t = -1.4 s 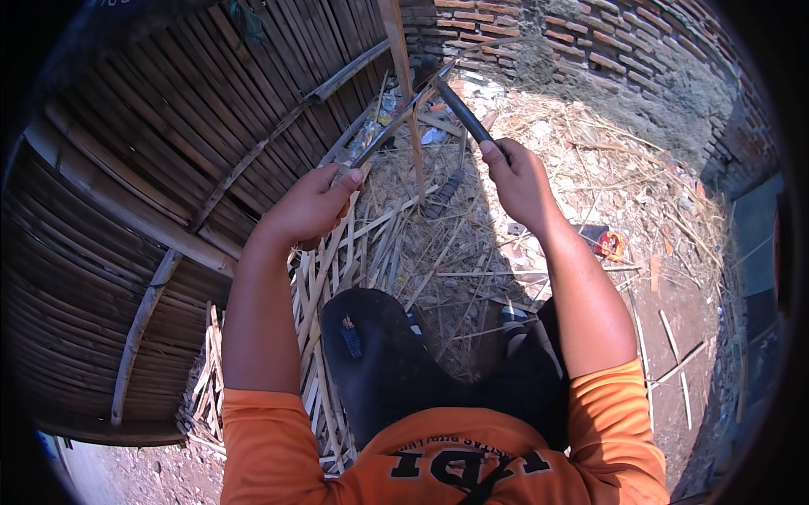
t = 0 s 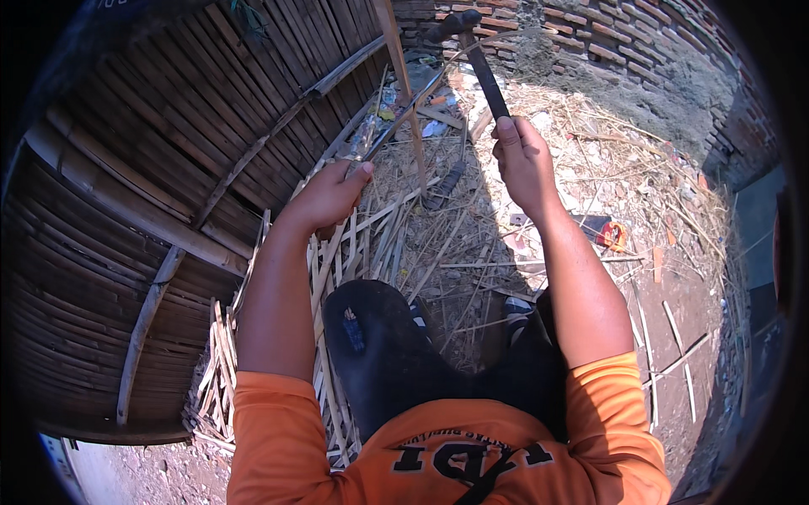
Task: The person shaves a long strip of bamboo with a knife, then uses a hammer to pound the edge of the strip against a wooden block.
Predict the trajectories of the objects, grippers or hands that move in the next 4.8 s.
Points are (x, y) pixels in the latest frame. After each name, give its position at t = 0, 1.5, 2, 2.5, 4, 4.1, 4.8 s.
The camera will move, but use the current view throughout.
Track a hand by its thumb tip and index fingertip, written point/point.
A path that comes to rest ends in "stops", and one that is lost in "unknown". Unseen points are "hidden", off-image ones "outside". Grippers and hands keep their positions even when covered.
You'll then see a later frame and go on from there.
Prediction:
black-handled hammer: (484, 73) (474, 121) (474, 121) (479, 92) (465, 133) (478, 124) (473, 102)
machete with wooden handle: (380, 139) (393, 137) (385, 139) (394, 151) stops
long bamboo strip: (403, 78) (405, 84) (395, 94) (414, 95) (391, 102) (390, 104) (397, 103)
left hand: (366, 169)/(361, 188) (379, 161)/(375, 180) (371, 165)/(367, 185) (385, 172)/(378, 191) (378, 175)/(375, 193) (375, 176)/(374, 194) (380, 179)/(381, 197)
right hand: (499, 119)/(493, 143) (490, 150)/(489, 170) (486, 145)/(483, 166) (486, 126)/(482, 145) (476, 151)/(474, 171) (487, 148)/(482, 169) (487, 135)/(487, 149)

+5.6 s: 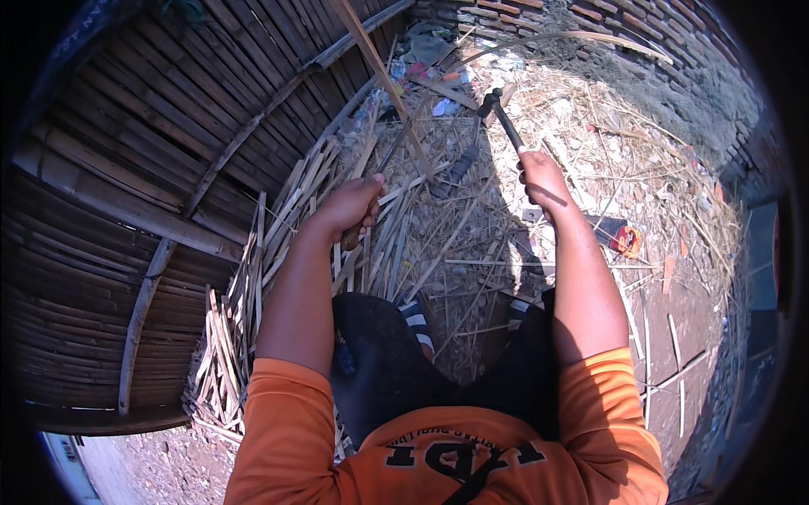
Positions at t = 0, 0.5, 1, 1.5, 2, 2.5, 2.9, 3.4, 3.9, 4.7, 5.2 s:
black-handled hammer: (508, 128) (512, 191) stops
machete with wooden handle: (392, 151) (399, 153) (433, 174) (450, 176) (399, 188) (384, 224) (357, 239) (355, 249) (361, 249) (355, 245) (355, 263)
long bamboo strip: (393, 95) (395, 81) (407, 67) (376, 77) (309, 187) (337, 240) (319, 263) (321, 268) (356, 267) (355, 256) (351, 261)
left hand: (378, 176)/(382, 197) (386, 171)/(402, 185) (427, 184)/(425, 184) (327, 150)/(345, 34) (207, 301)/(182, 297) (314, 366)/(312, 377) (312, 380)/(310, 393) (316, 385)/(319, 399) (324, 391)/(325, 403) (317, 394)/(319, 406) (315, 402)/(318, 414)
right hand: (520, 149)/(519, 174) (465, 168)/(476, 183) (432, 191)/(425, 194) (462, 205)/(469, 206) (450, 244)/(457, 218) (450, 247)/(454, 226) (427, 264)/(430, 242) (425, 271)/(428, 253) (431, 257)/(433, 242) (421, 275)/(422, 257) (427, 262)/(424, 253)

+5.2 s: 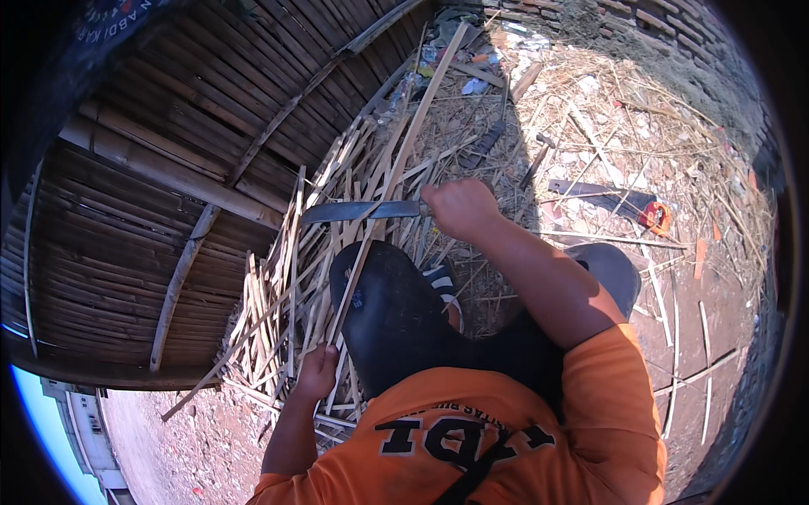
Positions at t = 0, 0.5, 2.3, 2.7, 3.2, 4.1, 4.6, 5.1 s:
machete with wooden handle: (375, 210) (388, 211) (382, 216) (376, 241) (380, 211) (392, 198) (373, 252) (374, 222)
right hand: (442, 210)/(440, 203) (456, 204)/(451, 199) (450, 218)/(444, 209) (443, 238)/(435, 227) (451, 221)/(447, 209) (458, 214)/(454, 198) (439, 242)/(437, 228) (447, 230)/(443, 216)

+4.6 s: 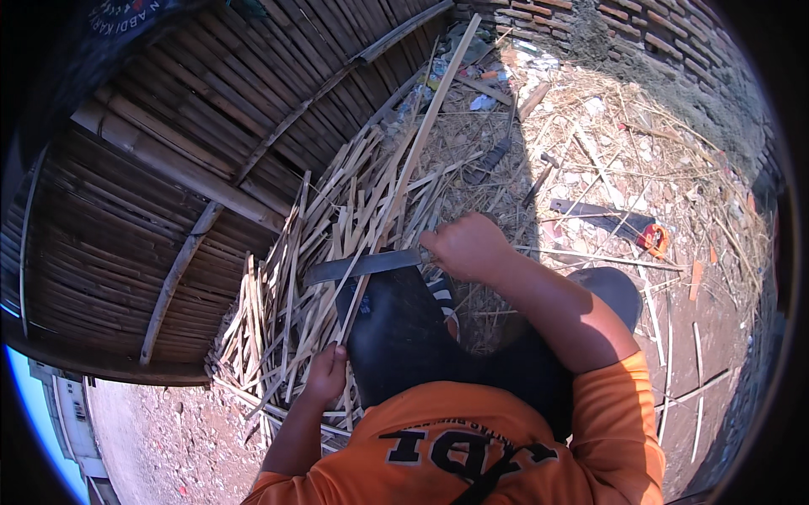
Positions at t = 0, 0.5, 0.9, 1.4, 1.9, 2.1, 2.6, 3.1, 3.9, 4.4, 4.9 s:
machete with wooden handle: (377, 263) (378, 232) (454, 132) (380, 264) (396, 225) (394, 216) (407, 210) (398, 229) (426, 209) (509, 128) (397, 251)
long bamboo strip: (387, 221) (388, 222) (396, 226) (391, 227) (396, 234) (391, 232) (394, 231) (402, 234) (411, 240) (423, 238) (403, 236)
left hand: (340, 348)/(343, 360) (338, 351)/(337, 364) (330, 354)/(327, 365) (340, 356)/(337, 365) (340, 355)/(335, 363) (335, 358)/(331, 365) (342, 355)/(338, 366) (345, 355)/(342, 364) (343, 354)/(339, 360) (341, 360)/(337, 366) (346, 358)/(343, 363)
right hand: (442, 256)/(441, 242) (451, 245)/(447, 231) (495, 183)/(500, 168) (461, 249)/(452, 232) (467, 238)/(461, 227) (466, 233)/(461, 219) (466, 234)/(470, 209) (471, 236)/(470, 217) (493, 233)/(487, 217) (539, 191)/(543, 180) (481, 244)/(474, 226)

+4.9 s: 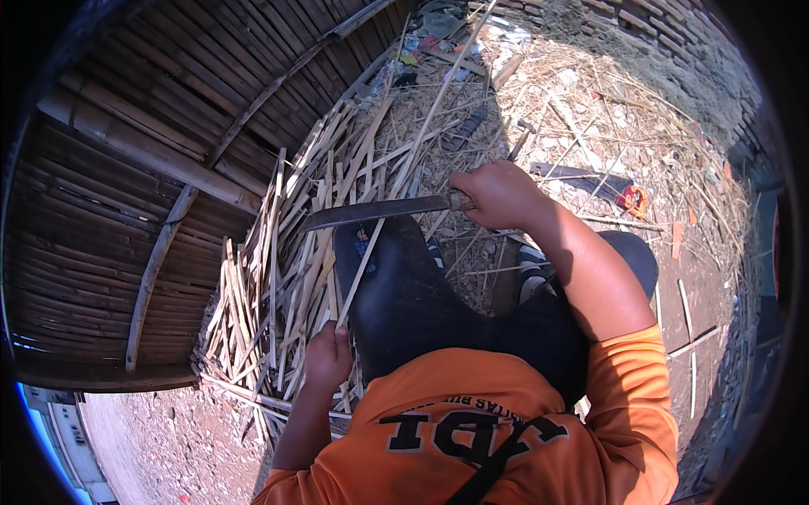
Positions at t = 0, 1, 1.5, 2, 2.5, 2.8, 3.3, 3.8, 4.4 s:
machete with wooden handle: (392, 208) (397, 209) (427, 141) (425, 145) (445, 134) (423, 145) (462, 121) (444, 139) (405, 195)
long bamboo strip: (394, 196) (401, 189) (409, 180) (409, 180) (414, 186) (406, 187) (420, 187) (417, 188) (415, 183)
right hand: (477, 197)/(469, 179) (471, 205)/(464, 182) (486, 177)/(489, 164) (481, 187)/(479, 169) (495, 177)/(492, 163) (486, 181)/(485, 167) (505, 169)/(500, 153) (498, 180)/(496, 166) (478, 203)/(476, 181)

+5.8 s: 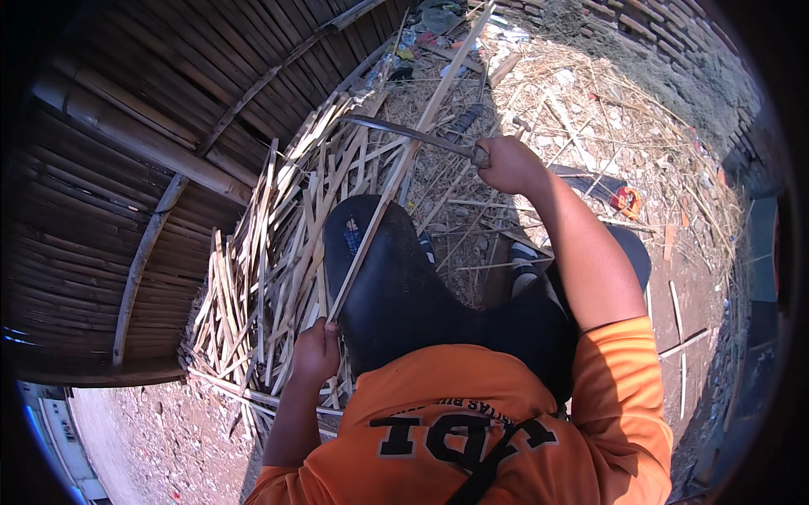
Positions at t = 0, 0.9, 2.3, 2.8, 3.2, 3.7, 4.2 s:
machete with wooden handle: (423, 138) (422, 140) (398, 212) (457, 114) (441, 125) (440, 131) (395, 192)
long bamboo strip: (396, 181) (404, 186) (408, 188) (413, 187) (410, 181) stops
right hand: (482, 171)/(478, 160) (482, 178)/(481, 167) (483, 193)/(477, 175) (497, 167)/(496, 151) (491, 173)/(489, 160) (492, 172)/(489, 158) (476, 197)/(466, 176)

